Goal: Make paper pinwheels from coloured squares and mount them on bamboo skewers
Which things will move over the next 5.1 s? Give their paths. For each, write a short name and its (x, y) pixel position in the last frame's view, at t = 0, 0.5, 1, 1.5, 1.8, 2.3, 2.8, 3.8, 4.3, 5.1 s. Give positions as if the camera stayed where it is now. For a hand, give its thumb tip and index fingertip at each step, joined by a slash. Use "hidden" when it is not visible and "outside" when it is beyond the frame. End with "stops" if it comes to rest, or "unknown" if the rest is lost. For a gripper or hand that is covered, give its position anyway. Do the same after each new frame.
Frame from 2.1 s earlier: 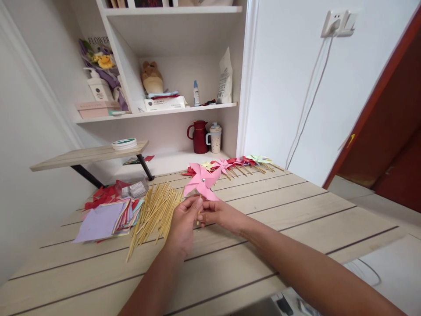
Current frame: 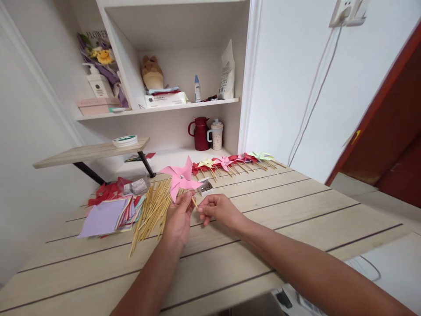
pink paper pinwheel on a skewer: (182, 179) (186, 178) (187, 180) (189, 178) (192, 173) (209, 158) (241, 149) (239, 153) (238, 155) (236, 157)
left hand: (193, 193)/(192, 194) (194, 193)/(192, 196) (195, 192)/(195, 196) (196, 192)/(199, 198) (196, 191)/(197, 191) (199, 194)/(201, 201) (204, 199)/(207, 207) (208, 198)/(208, 209) (209, 199)/(208, 210) (208, 205)/(211, 215)
right hand: (195, 209)/(201, 212) (194, 205)/(198, 214) (191, 212)/(199, 214) (195, 211)/(200, 212) (198, 204)/(203, 207) (216, 187)/(217, 190) (249, 170)/(248, 174) (252, 167)/(251, 168) (250, 168)/(251, 169) (224, 167)/(227, 179)

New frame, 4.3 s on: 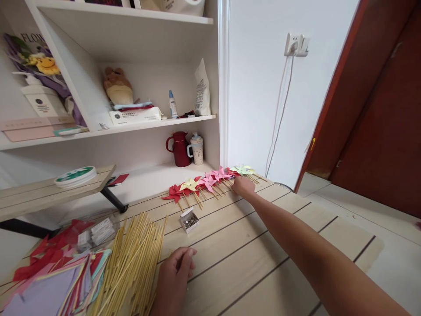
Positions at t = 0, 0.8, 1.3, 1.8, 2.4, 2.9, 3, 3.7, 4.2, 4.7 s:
lilac paper square with slits: (43, 293) (43, 293) (43, 293) (43, 293) (43, 293) (45, 306) (41, 312) (48, 310) (43, 311) (44, 310)
left hand: (196, 248)/(196, 257) (195, 255)/(200, 266) (162, 281)/(172, 269) (11, 304)/(35, 282) (65, 290)/(60, 277) (71, 288)/(61, 275) (67, 286)/(59, 277) (70, 281)/(49, 291) (52, 284)/(57, 271) (69, 277)/(81, 268)
right hand: (235, 188)/(236, 188) (210, 199)/(214, 211) (190, 262)/(201, 271) (188, 272)/(200, 277) (190, 271)/(201, 276) (191, 272)/(200, 278) stops

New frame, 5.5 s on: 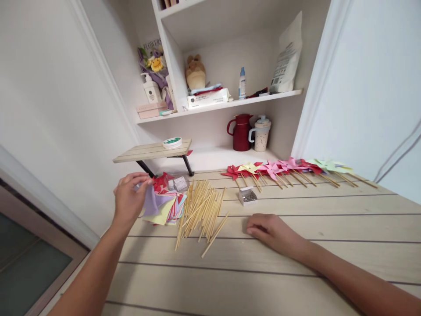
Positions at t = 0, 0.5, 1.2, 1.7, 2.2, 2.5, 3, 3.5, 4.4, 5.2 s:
lilac paper square with slits: (153, 200) (193, 193) (340, 203) (295, 210) (248, 212) (237, 195) (266, 185) (259, 193) (234, 192) (248, 189)
left hand: (149, 179)/(151, 182) (172, 168)/(175, 172) (272, 182)/(266, 185) (239, 188)/(245, 193) (248, 214)/(244, 204) (236, 201)/(233, 195) (239, 186)/(248, 191) (250, 197)/(250, 195) (228, 194)/(229, 188) (237, 195)/(238, 189)
right hand: (247, 229)/(249, 237) (249, 231)/(241, 221) (269, 209)/(263, 190) (266, 203)/(265, 207) (244, 201)/(248, 203) (244, 196)/(242, 180) (265, 185)/(266, 182) (260, 192)/(260, 192) (246, 212)/(244, 206) (250, 203)/(251, 209)

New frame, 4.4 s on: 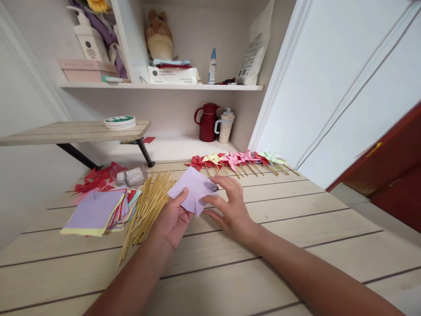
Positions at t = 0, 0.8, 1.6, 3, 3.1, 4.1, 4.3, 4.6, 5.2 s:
lilac paper square with slits: (193, 190) (201, 189) (200, 193) (206, 196) (207, 196) (218, 186) (217, 188) (218, 189) (213, 194)
left hand: (189, 189)/(191, 182) (198, 190)/(200, 183) (206, 196)/(195, 182) (209, 200)/(204, 195) (209, 200)/(205, 196) (206, 192)/(212, 189) (216, 198)/(217, 192) (215, 197)/(217, 188) (215, 200)/(211, 195)
right hand: (207, 207)/(204, 202) (210, 198)/(211, 204) (207, 202)/(213, 205) (213, 202)/(211, 180) (212, 204)/(210, 189) (223, 183)/(219, 182) (220, 186)/(218, 185) (220, 187)/(220, 187) (216, 191)/(217, 189)

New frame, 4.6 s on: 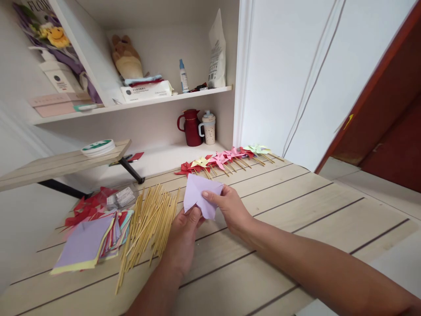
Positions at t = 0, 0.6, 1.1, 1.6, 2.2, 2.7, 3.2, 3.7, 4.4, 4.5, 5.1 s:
lilac paper square with slits: (202, 196) (199, 202) (199, 204) (197, 206) (198, 203) (197, 203) (180, 202) (186, 204) (188, 201) stops
left hand: (199, 205)/(203, 195) (201, 206)/(200, 201) (200, 207)/(198, 204) (197, 206)/(194, 205) (200, 205)/(201, 202) (198, 207)/(198, 209) (183, 203)/(182, 206) (188, 207)/(190, 210) (193, 206)/(193, 212) (193, 206)/(193, 212) (192, 206)/(190, 213)
right hand: (202, 193)/(206, 192) (199, 198)/(203, 195) (199, 199)/(200, 198) (196, 204)/(199, 202) (199, 201)/(202, 199) (198, 202)/(201, 200) (202, 200)/(202, 180) (196, 217)/(195, 219) (196, 210)/(202, 213) (196, 209)/(203, 212) (194, 210)/(199, 195)

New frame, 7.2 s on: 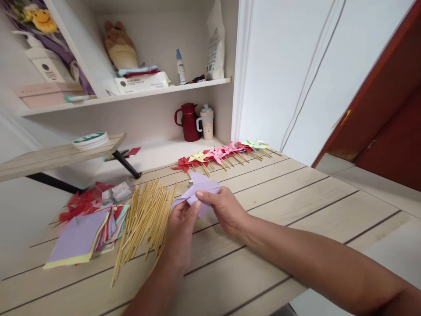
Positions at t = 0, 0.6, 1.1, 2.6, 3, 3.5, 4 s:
lilac paper square with slits: (198, 192) (196, 194) (192, 196) (183, 197) (185, 196) (185, 196) (182, 193)
left hand: (202, 202)/(199, 191) (196, 198)/(194, 192) (190, 197)/(189, 196) (183, 198)/(183, 194) (186, 199)/(186, 194) (188, 199)/(186, 193) (181, 195)/(178, 192)
right hand: (195, 195)/(196, 192) (194, 196)/(194, 193) (197, 187)/(195, 183) (188, 206)/(191, 209) (188, 201)/(197, 205) (188, 201)/(198, 205) (199, 186)/(198, 178)

